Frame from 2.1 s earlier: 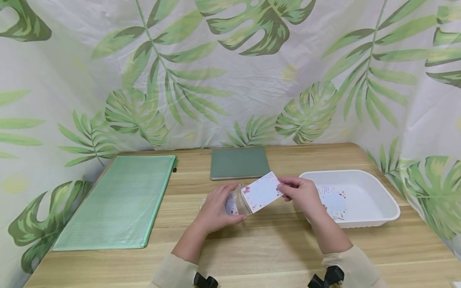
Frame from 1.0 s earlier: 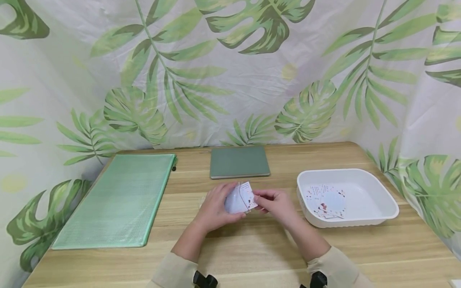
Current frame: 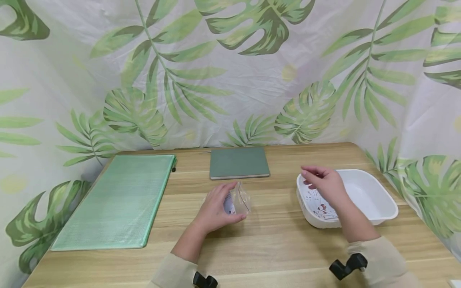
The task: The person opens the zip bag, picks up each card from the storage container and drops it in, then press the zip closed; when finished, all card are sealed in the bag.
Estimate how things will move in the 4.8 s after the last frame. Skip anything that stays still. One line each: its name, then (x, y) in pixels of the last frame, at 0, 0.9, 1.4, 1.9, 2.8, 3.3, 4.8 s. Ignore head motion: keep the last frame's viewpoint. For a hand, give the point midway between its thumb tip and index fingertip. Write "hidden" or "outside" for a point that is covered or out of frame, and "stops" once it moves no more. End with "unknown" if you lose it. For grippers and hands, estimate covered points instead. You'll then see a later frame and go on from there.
white floral card: (322, 205) (322, 205) (328, 201) (334, 198) (328, 177) (296, 176) (241, 199)
right hand: (292, 169) (325, 190) (326, 193) (329, 188) (333, 170) (303, 169) (245, 194)

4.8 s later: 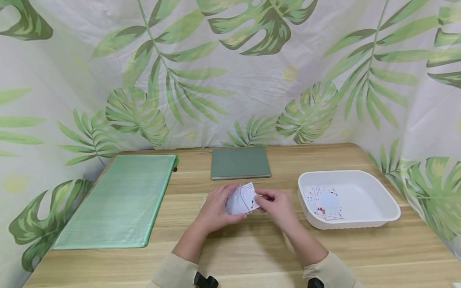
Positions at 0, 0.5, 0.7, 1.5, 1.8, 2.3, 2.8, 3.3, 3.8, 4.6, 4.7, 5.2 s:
white floral card: (243, 199) (237, 202) (236, 204) (234, 204) (234, 204) (234, 204) (233, 204) (233, 204) (234, 204) (233, 206) (233, 206) hidden
white floral card: (326, 202) (326, 202) (326, 202) (326, 202) (326, 202) (326, 202) (330, 200) (323, 191) (309, 175) (261, 190) (259, 190) (251, 193)
right hand: (246, 194) (242, 198) (252, 191) (306, 175) (314, 181) (318, 192) (320, 189) (327, 181) (318, 170) (270, 182) (267, 182) (258, 188)

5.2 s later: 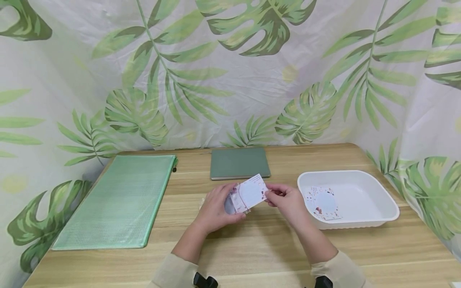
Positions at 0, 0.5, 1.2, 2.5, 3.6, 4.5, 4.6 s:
white floral card: (250, 194) (242, 199) (233, 203) stops
white floral card: (323, 202) (323, 202) (323, 202) (323, 202) (326, 198) (293, 177) (284, 179)
right hand: (257, 189) (248, 196) (246, 198) (314, 186) (321, 184) (300, 173) (292, 175)

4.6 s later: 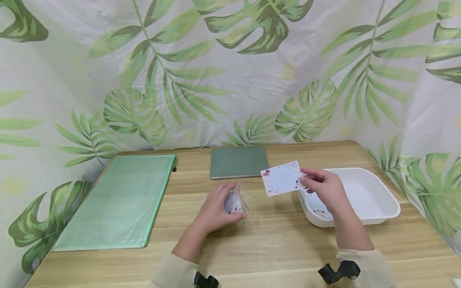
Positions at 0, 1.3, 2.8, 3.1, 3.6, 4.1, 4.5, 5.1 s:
white floral card: (282, 178) (244, 198) (234, 204) stops
white floral card: hidden (323, 202) (323, 202) (323, 202) (323, 202) (322, 202) (323, 201) (323, 188)
right hand: (292, 174) (250, 192) (297, 172) (309, 176) (311, 189) (311, 191) (315, 188) (326, 177)

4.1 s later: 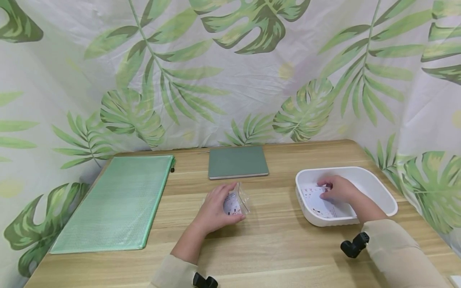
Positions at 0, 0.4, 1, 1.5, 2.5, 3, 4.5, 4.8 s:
white floral card: (320, 201) (321, 200) (321, 188) (314, 168) (259, 191) (250, 195) (231, 204) (231, 204)
right hand: (309, 191) (313, 188) (324, 177) (322, 163) (268, 185) (256, 188) (281, 176) (298, 173)

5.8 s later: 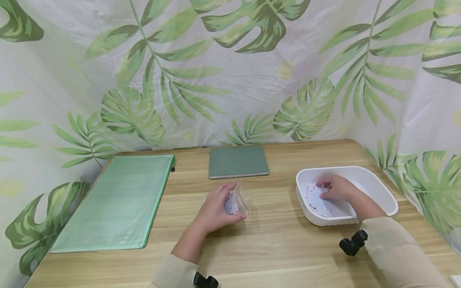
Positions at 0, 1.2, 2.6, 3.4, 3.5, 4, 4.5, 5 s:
white floral card: (318, 200) (317, 175) (253, 194) (237, 200) (236, 201) (233, 203) stops
right hand: (308, 191) (320, 162) (260, 184) (240, 197) (240, 197) (274, 176) (303, 175) (309, 190)

